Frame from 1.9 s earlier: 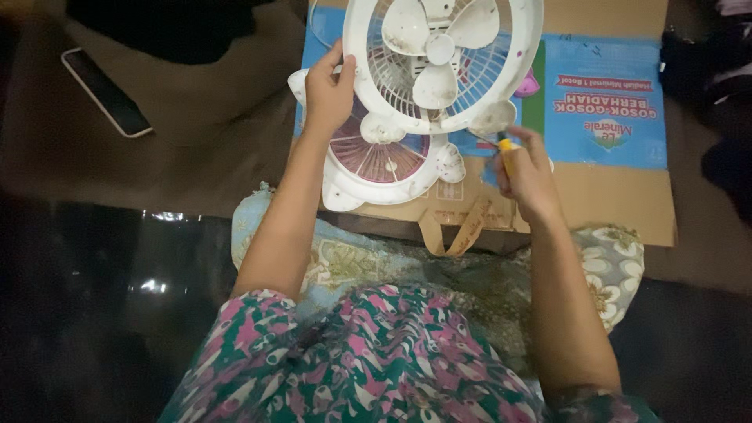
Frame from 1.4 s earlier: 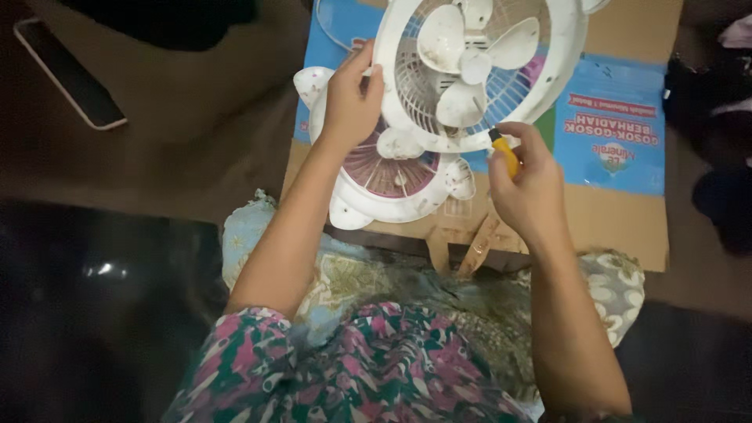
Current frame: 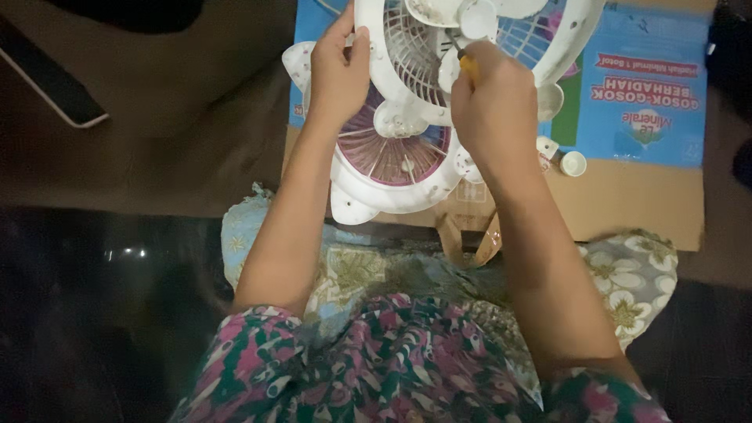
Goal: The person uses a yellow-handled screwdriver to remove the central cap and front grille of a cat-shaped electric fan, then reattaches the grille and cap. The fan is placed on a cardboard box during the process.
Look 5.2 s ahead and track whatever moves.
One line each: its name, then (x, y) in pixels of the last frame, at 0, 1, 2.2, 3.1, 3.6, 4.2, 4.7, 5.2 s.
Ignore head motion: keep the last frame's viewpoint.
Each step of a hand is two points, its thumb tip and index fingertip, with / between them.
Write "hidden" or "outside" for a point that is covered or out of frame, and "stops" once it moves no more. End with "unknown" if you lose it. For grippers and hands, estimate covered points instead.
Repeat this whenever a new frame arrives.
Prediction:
white fan housing with blades: (477, 20) (464, 15) (444, 13) (473, 14) (493, 33) (500, 28) (492, 26) (480, 25)
yellow-handled screwdriver: (468, 67) hidden (475, 37) (557, 57) (528, 44) (520, 59) (539, 55) (508, 41)
left hand: (363, 33)/outside (380, 38)/(369, 3) (382, 42)/outside (369, 42)/(377, 17) (387, 51)/(390, 23) (412, 66)/(406, 23) (406, 57)/(399, 13) (394, 62)/(385, 26)
right hand: (466, 70)/(467, 51) (470, 39)/(499, 56) (461, 45)/(488, 43) (553, 62)/(569, 56) (530, 54)/(548, 58) (515, 66)/(533, 75) (528, 24)/(531, 62) (509, 54)/(531, 41)

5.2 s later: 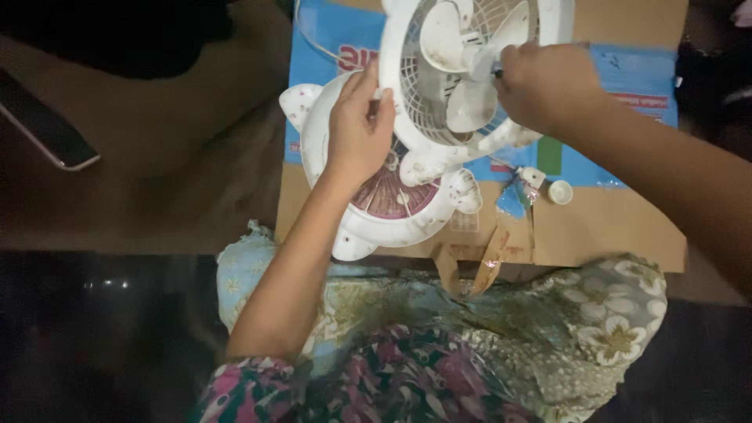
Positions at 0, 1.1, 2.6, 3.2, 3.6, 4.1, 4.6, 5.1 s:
white fan housing with blades: (476, 61) (496, 80) (493, 81) (489, 89) (497, 79) (500, 83) (494, 91) (508, 63)
yellow-handled screwdriver: (498, 73) (534, 54) (541, 50) (609, 103) (540, 130) (525, 115) (656, 146) (625, 57)
left hand: (389, 95)/(379, 58) (380, 100)/(384, 59) (393, 116)/(392, 67) (393, 107)/(392, 63) (380, 102)/(380, 60) (388, 104)/(397, 68) (379, 100)/(383, 60) (386, 20)/outside
right hand: (500, 85)/(521, 73) (532, 60)/(564, 39) (538, 56)/(557, 54) (587, 99)/(608, 94) (532, 135)/(549, 123) (521, 122)/(537, 122) (614, 132)/(624, 116) (596, 50)/(598, 59)

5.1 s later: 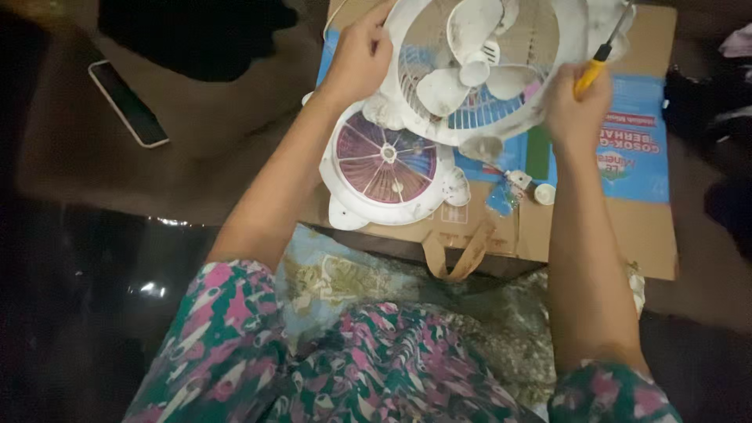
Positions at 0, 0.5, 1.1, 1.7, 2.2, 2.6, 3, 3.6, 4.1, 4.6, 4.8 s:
white fan housing with blades: (475, 69) (505, 122) (486, 140) (500, 142) (505, 146) stops
pink and white cat-shaped grille: (388, 154) (388, 154) (388, 154) (397, 150) (351, 111) (354, 91) (353, 82) (398, 54) (415, 108) (436, 57) (489, 47)
yellow-handled screwdriver: (590, 75) (623, 86) (591, 134) (600, 159) (609, 154) (615, 150) (451, 185) (532, 161) (521, 185) (502, 158) (634, 95)
left hand: (384, 39)/outside (417, 101)/(431, 93) (390, 109)/(383, 94) (333, 128)/(335, 121) (265, 60)/(277, 54) (265, 28)/(279, 30) outside (297, 9)/(304, 14) (340, 84)/(351, 85) outside/(380, 9) outside
right hand: (565, 69)/(568, 77) (594, 104)/(595, 105) (562, 138)/(564, 143) (567, 163)/(580, 162) (577, 157)/(592, 152) (591, 141)/(593, 140) (417, 197)/(429, 165) (505, 149)/(504, 158) (478, 183)/(512, 155) (474, 135)/(497, 139) (579, 76)/(597, 97)

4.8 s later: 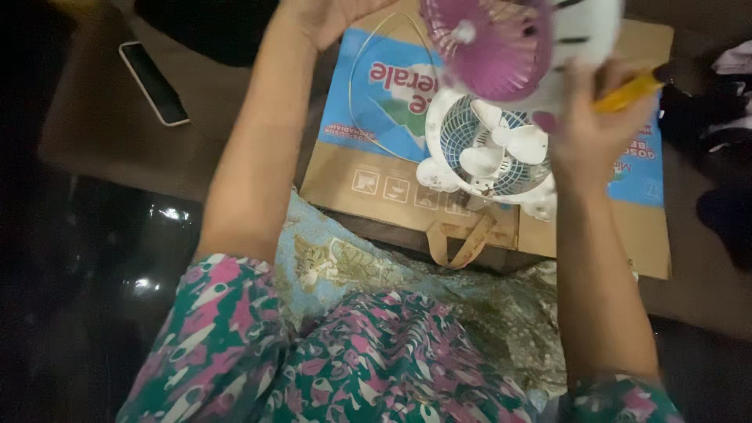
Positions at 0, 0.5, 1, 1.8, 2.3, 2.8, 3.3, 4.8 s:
white fan housing with blades: (501, 137) (501, 137) (501, 137) (501, 137) (501, 137) (501, 137) (510, 128) (538, 19)
pink and white cat-shaped grille: (493, 38) (483, 86) (480, 56) (448, 43) (456, 41) (429, 35) (378, 69) (341, 59)
yellow-handled screwdriver: (629, 92) (587, 148) (635, 92) (492, 116) (504, 105) (585, 142) (617, 158) (602, 78)
left hand: outside (387, 52)/(402, 53) (370, 14)/(386, 39) outside/(344, 30) outside/(349, 23) outside/(335, 14) (301, 48)/(331, 57) (276, 28)/(312, 25)
right hand: (577, 73)/(594, 93) (568, 121)/(562, 110) (629, 64)/(607, 54) (478, 113)/(469, 122) (474, 107)/(469, 90) (564, 128)/(547, 131) (591, 145)/(590, 158) (601, 52)/(583, 68)

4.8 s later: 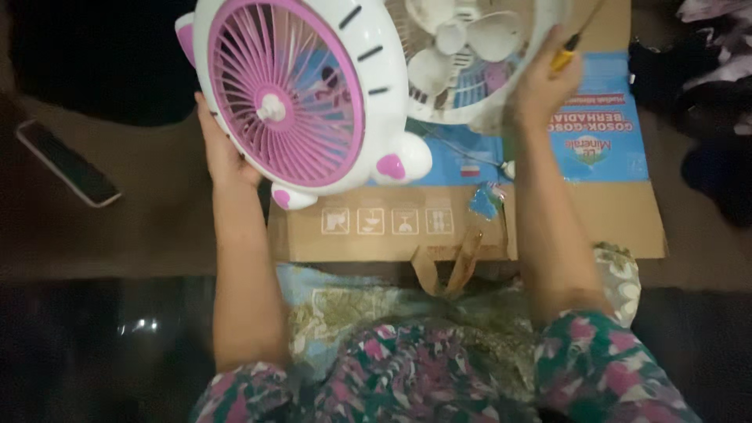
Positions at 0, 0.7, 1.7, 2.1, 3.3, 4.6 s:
white fan housing with blades: (455, 39) (452, 40) (457, 77) (385, 82) stops
pink and white cat-shaped grille: (276, 106) (298, 121) (328, 134) (317, 132) (395, 151) (400, 157)
yellow-handled screwdriver: (563, 58) (517, 93) (527, 93) hidden (553, 187) (531, 195)
round white cap: hidden (535, 195) (535, 195) (535, 195) (541, 194) (403, 162)
left hand: (196, 96)/(237, 79) (207, 92)/(254, 82) (226, 92)/(271, 89) (213, 89)/(264, 95) (288, 110)/(321, 114) (306, 118)/(330, 131)
right hand: (555, 30)/(540, 50) (512, 71)/(500, 85) (512, 84)/(505, 104) (529, 78)/(523, 98) (537, 193)/(554, 177) (409, 161)/(408, 149)

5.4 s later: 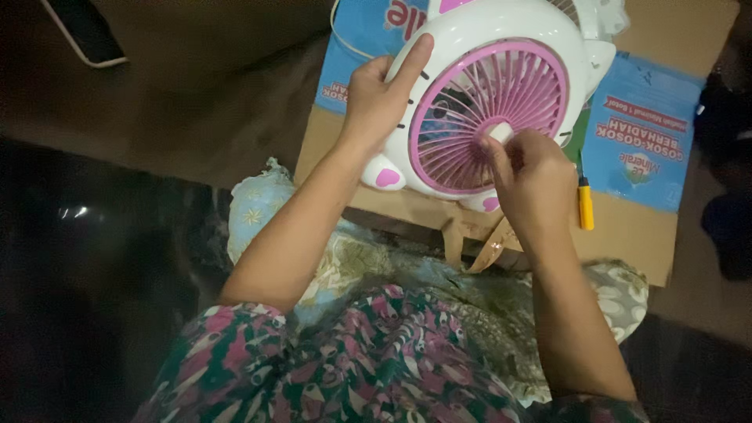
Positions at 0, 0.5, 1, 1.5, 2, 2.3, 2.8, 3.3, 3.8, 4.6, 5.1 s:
right hand: (482, 143)/(510, 155) (484, 153)/(506, 132) (521, 159)/(516, 189) (517, 171)/(507, 196) (491, 168)/(513, 152) (487, 168)/(516, 153) (489, 172)/(525, 134) (488, 169)/(515, 168) (489, 165)/(516, 148) (497, 134)/(519, 152) (489, 137)/(519, 149)

